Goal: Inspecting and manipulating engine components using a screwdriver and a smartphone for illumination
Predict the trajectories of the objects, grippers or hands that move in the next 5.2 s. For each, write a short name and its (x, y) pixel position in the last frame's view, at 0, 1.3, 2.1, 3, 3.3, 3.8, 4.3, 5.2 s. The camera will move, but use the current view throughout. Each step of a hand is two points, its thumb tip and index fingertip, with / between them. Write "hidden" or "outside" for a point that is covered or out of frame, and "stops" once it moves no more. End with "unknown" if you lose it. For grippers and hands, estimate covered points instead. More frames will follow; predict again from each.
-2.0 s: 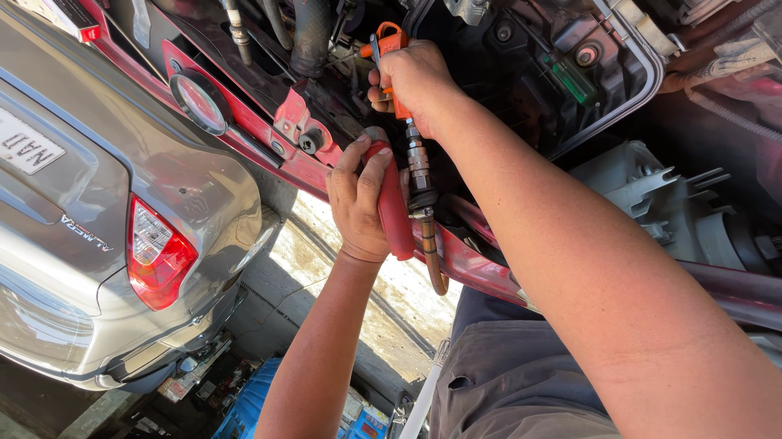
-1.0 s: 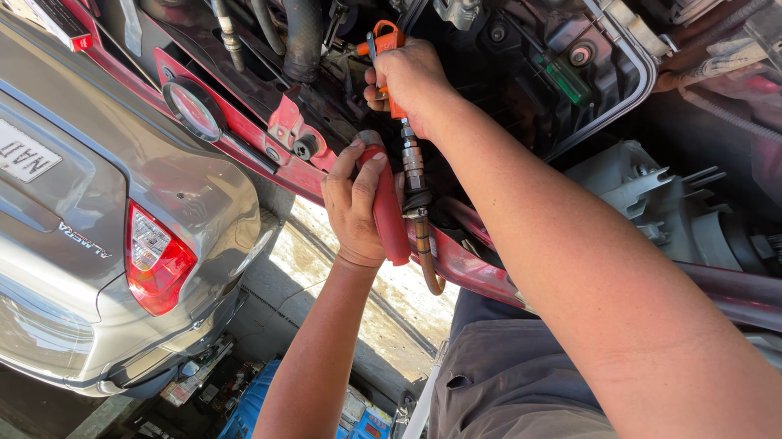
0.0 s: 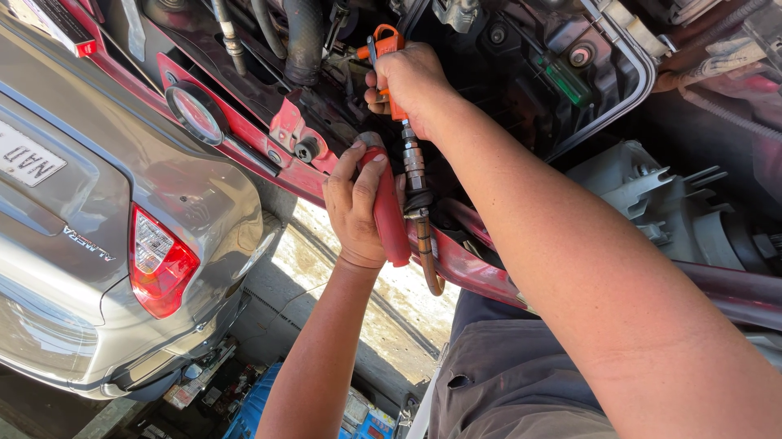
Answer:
red-handled screwdriver: (387, 210) (406, 191) stops
left hand: (395, 175)/(380, 158) (389, 153)/(391, 137) (395, 156)/(397, 131) (391, 156)/(397, 133) (389, 158)/(396, 133) (388, 156)/(395, 134) (396, 162)/(397, 136) (396, 159)/(398, 134)

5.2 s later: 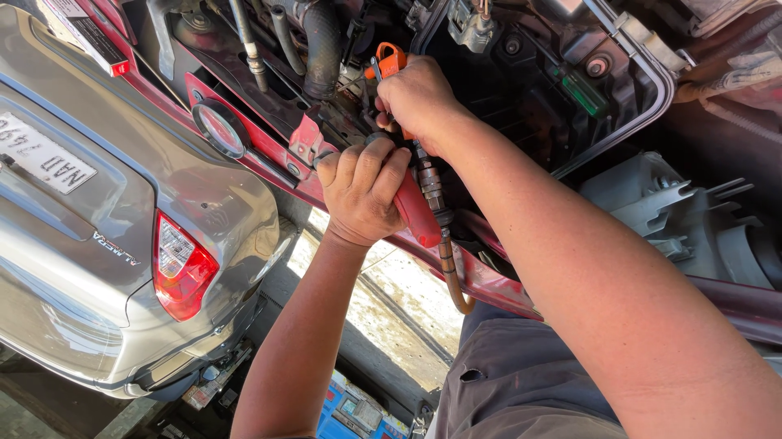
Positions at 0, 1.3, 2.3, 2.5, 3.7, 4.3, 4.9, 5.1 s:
orange air blow gun with hose: (390, 68) (554, 67) (534, 72) stops
red-handled screwdriver: (412, 205) (407, 208) (406, 204) (407, 201) outside outside outside outside
left hand: (403, 174)/(405, 150) (387, 192)/(393, 162) (385, 185)/(390, 154) (386, 187)/(384, 161) outside outside outside outside
right hand: (388, 102)/(378, 85) (534, 97)/(530, 74) (581, 322)/(581, 315) (569, 318)/(566, 297) (624, 333)/(582, 297) (675, 292)/(667, 267) outside outside

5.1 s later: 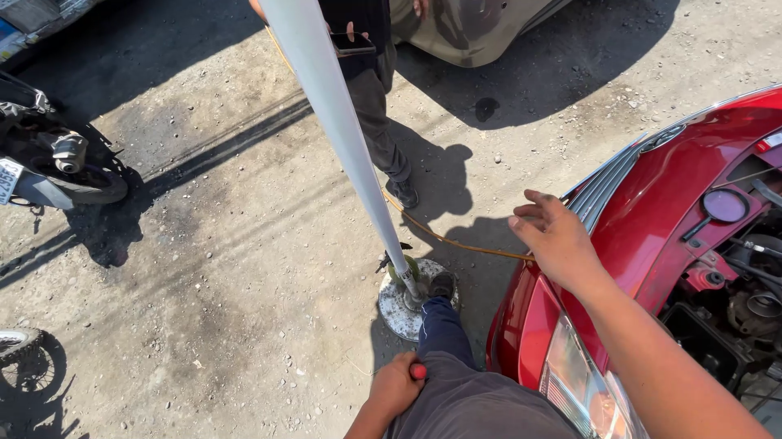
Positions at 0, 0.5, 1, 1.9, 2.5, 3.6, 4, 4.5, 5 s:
red-handled screwdriver: (418, 371) (415, 376) (458, 349) (636, 404) (624, 412) (640, 322) (767, 334) (755, 352) outside
black smartphone: (351, 46) (351, 46) (662, 238) outside outside (593, 356) (620, 369) (638, 301) (616, 267)
left hand: (421, 379)/(419, 366) (422, 378)/(416, 370) (475, 350)/(468, 337) outside/(678, 421) (671, 413)/outside (642, 353)/(652, 344) outside/(777, 332) (772, 355)/(762, 354) outside
right hand: (513, 220)/(525, 195) (525, 83)/(577, 88) (647, 298)/(699, 285) outside outside/(717, 420) (598, 362)/(652, 361) (652, 367)/(691, 380) (693, 326)/(689, 335) (697, 292)/(691, 322)

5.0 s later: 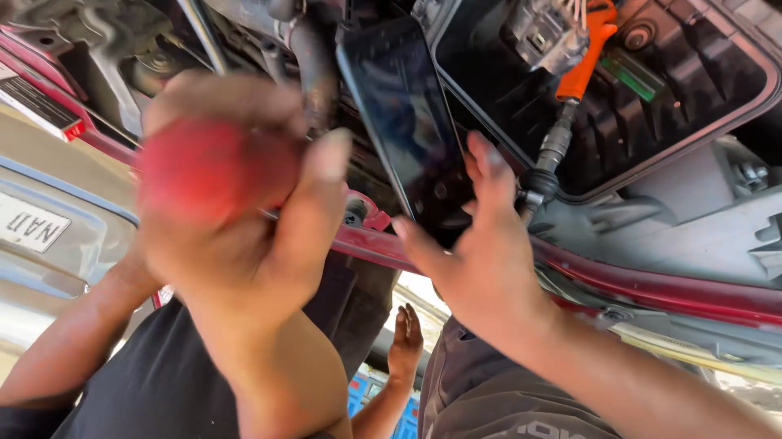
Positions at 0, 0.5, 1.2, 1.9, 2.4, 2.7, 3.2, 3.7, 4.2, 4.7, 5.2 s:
red-handled screwdriver: (217, 171) (363, 361) outside outside outside outside outside outside outside outside (379, 424)
black smartphone: (406, 124) (457, 306) outside outside outside outside outside outside outside outside (483, 390)
left hand: (338, 140)/(302, 169) (364, 361)/(343, 287) outside outside outside outside outside outside outside outside outside/(416, 433)
right hand: (402, 230)/(473, 149) (518, 333)/(572, 329) outside outside outside outside outside outside outside outside (554, 413)/(605, 400)

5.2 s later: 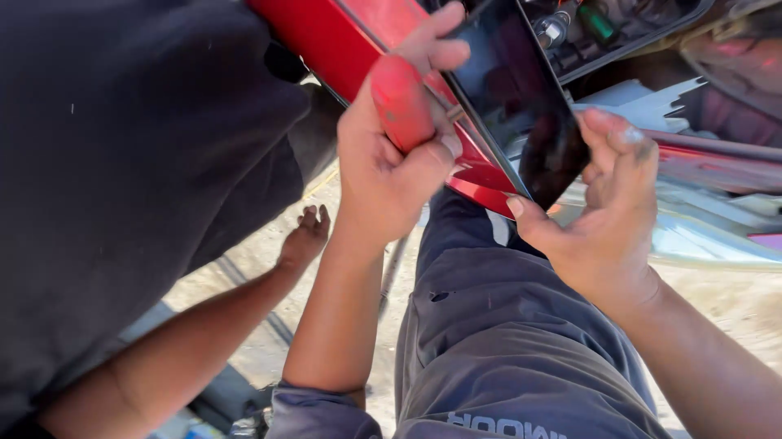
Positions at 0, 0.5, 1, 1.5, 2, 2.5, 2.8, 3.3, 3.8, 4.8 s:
red-handled screwdriver: (403, 105) outside outside outside outside outside outside outside outside outside
black smartphone: (513, 100) outside outside outside outside outside outside outside outside outside
left hand: (441, 139)/(459, 98) outside outside outside outside outside outside outside outside outside
right hand: (514, 205)/(595, 133) (509, 18)/outside outside outside outside outside outside outside outside outside

